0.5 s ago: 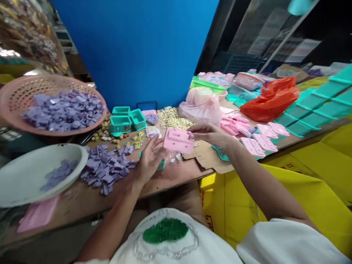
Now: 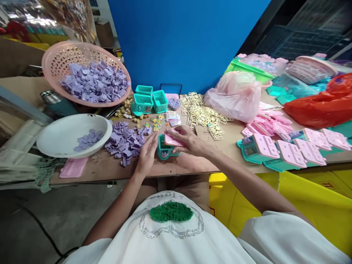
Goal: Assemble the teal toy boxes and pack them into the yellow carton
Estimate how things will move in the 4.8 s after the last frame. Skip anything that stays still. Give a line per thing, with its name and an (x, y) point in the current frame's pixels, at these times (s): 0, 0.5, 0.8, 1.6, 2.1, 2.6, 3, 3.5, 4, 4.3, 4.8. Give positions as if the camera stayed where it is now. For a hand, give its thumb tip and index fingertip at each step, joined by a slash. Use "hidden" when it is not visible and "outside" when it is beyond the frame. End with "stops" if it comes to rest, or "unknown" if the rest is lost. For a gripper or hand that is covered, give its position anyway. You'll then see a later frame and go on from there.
teal toy box: (166, 148) (166, 149) (166, 150) (169, 148) (171, 152) (167, 154) (180, 160) (231, 145) (238, 147) stops
pink toy lid: (174, 139) (167, 140) (168, 141) (168, 139) (172, 144) (173, 152) (189, 150) (248, 140) stops
teal toy box: (160, 101) (160, 101) (160, 101) (160, 101) (160, 101) (160, 101) (160, 101) (160, 101) (160, 101) (158, 99) (167, 139)
left hand: (159, 138)/(161, 131) (158, 144)/(161, 134) (160, 143)/(159, 133) (170, 155)/(162, 135) (170, 154)/(163, 136) (172, 164)/(162, 143) (172, 151)/(167, 138) (197, 164)/(196, 148) (171, 158)/(173, 151) (168, 157)/(170, 150) (164, 161)/(146, 134)
right hand: (173, 151)/(165, 129) (168, 152)/(160, 135) (167, 153)/(159, 138) (169, 151)/(161, 137) (167, 138)/(158, 126) (175, 153)/(173, 135) (188, 163)/(194, 134) (233, 146)/(247, 136) (200, 115)/(200, 103) (163, 105)/(160, 104) (178, 133)/(172, 134)

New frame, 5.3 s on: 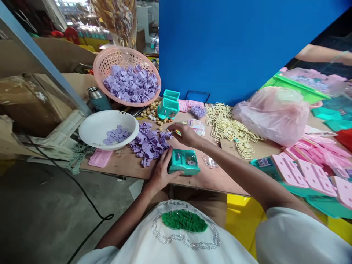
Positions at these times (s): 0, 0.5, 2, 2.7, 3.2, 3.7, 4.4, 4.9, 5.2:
left hand: (182, 171)/(172, 147) (155, 159)/(157, 151) unknown
right hand: (173, 132)/(167, 130) (153, 129)/(156, 134) (182, 157)/(175, 152) (184, 158)/(174, 154) (182, 157)/(173, 155) (184, 161)/(174, 159) (183, 159)/(173, 163) (181, 161)/(174, 167) (182, 161)/(168, 152)

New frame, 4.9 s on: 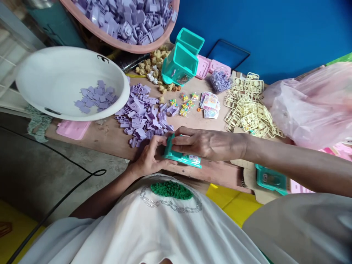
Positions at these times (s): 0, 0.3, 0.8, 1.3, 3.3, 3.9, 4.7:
teal toy box: (182, 152) (182, 152) (182, 153) (181, 151) (189, 163) (191, 162) (194, 162)
small purple plastic door: hidden hidden (179, 145) (178, 146) (185, 163) (211, 178) (220, 145)
left hand: (174, 164)/(165, 144) (175, 163)/(165, 145) (175, 162)/(166, 144) (176, 163)/(166, 144) (175, 154)/(178, 142) unknown
right hand: (181, 156)/(169, 158) (182, 155)/(166, 142) (181, 154)/(175, 144) (181, 151)/(177, 144) (192, 165)/(186, 157) (199, 170)/(202, 177) (215, 155)/(214, 132)

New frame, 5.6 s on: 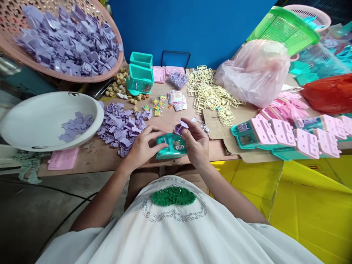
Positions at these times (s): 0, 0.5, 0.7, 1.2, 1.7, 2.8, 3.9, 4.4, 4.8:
teal toy box: (171, 146) (168, 145) (167, 145) (167, 144) (166, 146) (165, 143) (174, 147) (172, 153) (171, 150)
small purple plastic door: (180, 128) (162, 141) (162, 141) (160, 139) hidden (162, 141) (166, 148) (166, 160) (165, 156)
left hand: (167, 146)/(167, 135) (168, 156)/(160, 132) (167, 156)/(159, 134) (166, 157)/(162, 148) (163, 157)/(155, 144) unknown
right hand: (181, 130)/(178, 119) (164, 145)/(156, 138) (162, 144)/(156, 139) (166, 145)/(154, 137) (166, 150)/(152, 149) (172, 148)/(158, 130) (172, 151)/(177, 123) (170, 166)/(181, 130) (168, 159)/(181, 131)

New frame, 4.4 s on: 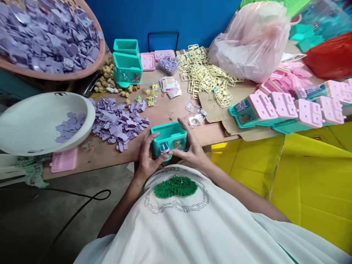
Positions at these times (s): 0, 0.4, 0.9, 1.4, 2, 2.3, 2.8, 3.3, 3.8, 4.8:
teal toy box: (169, 140) (171, 141) (171, 142) (170, 137) (170, 131) (168, 129) (169, 133) (163, 126) stops
small purple plastic door: (164, 148) (163, 144) (163, 142) (161, 134) (161, 128) (160, 125) hidden hidden hidden hidden
left hand: (166, 155)/(157, 135) (162, 147)/(158, 134) (159, 147)/(155, 130) (155, 134)/(155, 122) (155, 128)/(155, 117) (162, 133)/(155, 115) (169, 137)/(156, 117) unknown
right hand: (168, 153)/(176, 117) (165, 146)/(177, 117) (164, 145)/(177, 118) (164, 134)/(172, 115) (165, 132)/(168, 115) (164, 128)/(157, 118) (162, 127)/(150, 122) (11, 164)/outside unknown

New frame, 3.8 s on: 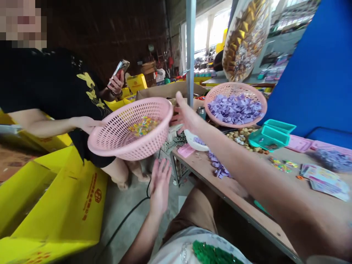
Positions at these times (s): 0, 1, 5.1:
pink perforated basket: (132, 128) (305, 123) hidden
bunch of colorful toy packets: (144, 126) (252, 140) (272, 183)
left hand: (161, 173)/(160, 158) (277, 162)/(266, 144) unknown
right hand: (171, 100)/(165, 116) (272, 157)/(281, 138) unknown

